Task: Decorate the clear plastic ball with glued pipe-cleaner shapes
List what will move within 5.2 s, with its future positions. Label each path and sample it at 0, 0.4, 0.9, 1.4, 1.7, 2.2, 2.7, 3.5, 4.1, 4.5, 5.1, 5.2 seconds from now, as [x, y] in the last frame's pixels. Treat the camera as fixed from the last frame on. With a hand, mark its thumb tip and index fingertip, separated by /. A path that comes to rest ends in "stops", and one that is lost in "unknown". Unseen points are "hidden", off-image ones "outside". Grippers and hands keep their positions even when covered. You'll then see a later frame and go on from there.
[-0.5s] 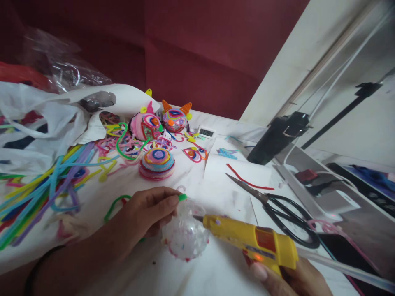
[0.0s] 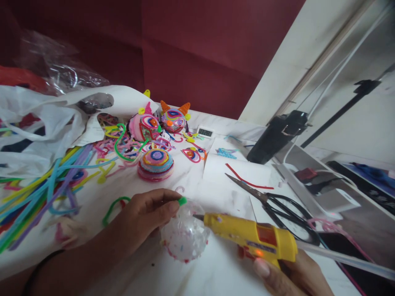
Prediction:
yellow hot glue gun: hidden hidden [276, 221] [274, 218] [262, 210] [237, 210] [237, 207] [237, 203] stops
green pipe-cleaner coil: [182, 201] [185, 212] [190, 216] [191, 216] [186, 197] [181, 197] [193, 205] [192, 211] [191, 214] stops
left hand: [185, 202]/[184, 204] [190, 219]/[190, 211] [194, 224]/[195, 214] [192, 221]/[195, 210] [188, 199]/[183, 206] [184, 194]/[174, 209] [197, 207]/[188, 210] [187, 209]/[187, 202] [187, 219]/[194, 208] [187, 220]/[195, 209] [184, 221]/[190, 211] [184, 220]/[191, 214]

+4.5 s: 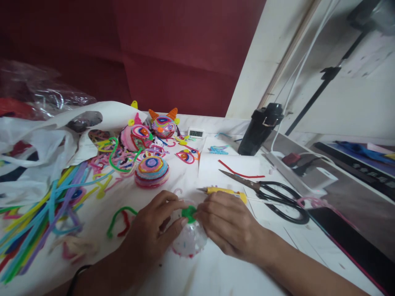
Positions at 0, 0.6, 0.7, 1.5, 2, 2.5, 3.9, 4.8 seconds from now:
left hand: [186, 218]/[192, 207] [183, 220]/[189, 210] [184, 220]/[190, 213] [184, 216]/[194, 208] [182, 218]/[192, 208] [177, 230]/[190, 222] [175, 234]/[192, 228] [173, 236]/[195, 230]
right hand: [202, 222]/[195, 224] [203, 221]/[191, 223] [201, 223]/[192, 225] [207, 221]/[192, 221] [204, 224]/[194, 225] [204, 222]/[194, 222] [205, 232]/[189, 218] [206, 226]/[187, 214]

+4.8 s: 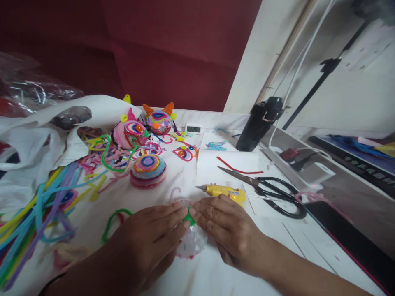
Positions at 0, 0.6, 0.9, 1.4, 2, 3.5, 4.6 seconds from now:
yellow hot glue gun: [230, 194] [230, 194] [230, 194] [235, 202] [232, 200] [263, 188] [243, 215]
left hand: [172, 240]/[195, 232] [171, 243]/[191, 231] [172, 233]/[189, 216] [189, 251]/[204, 212] [187, 244]/[202, 214] [178, 235]/[184, 200] [174, 241]/[188, 223]
right hand: [207, 229]/[187, 217] [212, 223]/[191, 212] [217, 214]/[199, 205] [249, 207]/[236, 207] [235, 213]/[246, 217] [263, 216]/[257, 203] [243, 229]/[230, 236]

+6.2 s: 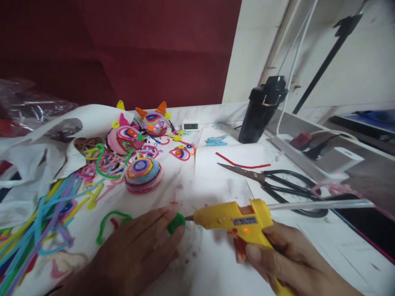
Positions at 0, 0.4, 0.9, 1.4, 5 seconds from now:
yellow hot glue gun: [244, 223] [244, 224] [243, 216] [229, 203] [224, 220]
clear plastic ball: hidden [184, 240] [182, 239] [180, 238] [175, 241]
right hand: [241, 244]/[237, 256] [243, 245]/[240, 258] [242, 228]/[235, 246] [233, 204]/[239, 214] [208, 241]/[178, 219]

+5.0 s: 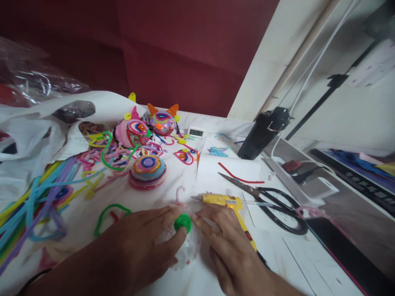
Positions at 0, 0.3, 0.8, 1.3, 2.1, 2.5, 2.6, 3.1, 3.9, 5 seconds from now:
clear plastic ball: [181, 240] [179, 238] [180, 238] [178, 243] [178, 242] [172, 234] [172, 235] [175, 236] [174, 229] [175, 227]
green pipe-cleaner coil: [183, 223] [182, 224] [184, 224] [180, 232] [181, 230] [174, 221] [174, 222] [175, 220] [175, 215] [175, 214]
pale pink pipe-cleaner scrap: [179, 191] [179, 191] [179, 191] [179, 191] [176, 191] [241, 209] [246, 213] [258, 208] [252, 212] [256, 220]
left hand: [167, 248]/[184, 235] [174, 245]/[177, 212] [174, 252]/[174, 205] [163, 263]/[173, 198] [174, 275]/[178, 214] [162, 255]/[178, 203] [164, 255]/[184, 211] [169, 275]/[194, 223] [165, 238]/[176, 200] [174, 252]/[176, 202]
right hand: [213, 243]/[191, 220] [213, 237]/[196, 218] [215, 242]/[202, 215] [219, 248]/[207, 235] [177, 186]/[179, 184] [245, 199]/[243, 207] [258, 209]/[256, 216] [277, 220]/[273, 225] [282, 223]/[285, 220] [286, 239]/[277, 242]

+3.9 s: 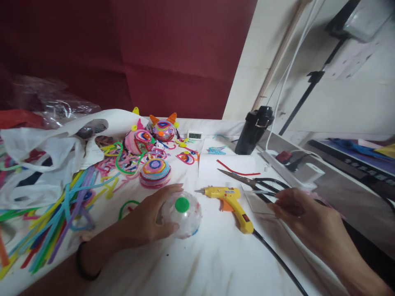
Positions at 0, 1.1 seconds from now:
left hand: [175, 223]/[182, 192] [183, 234]/[182, 195]
right hand: [273, 204]/[277, 201] [274, 213]/[269, 218]

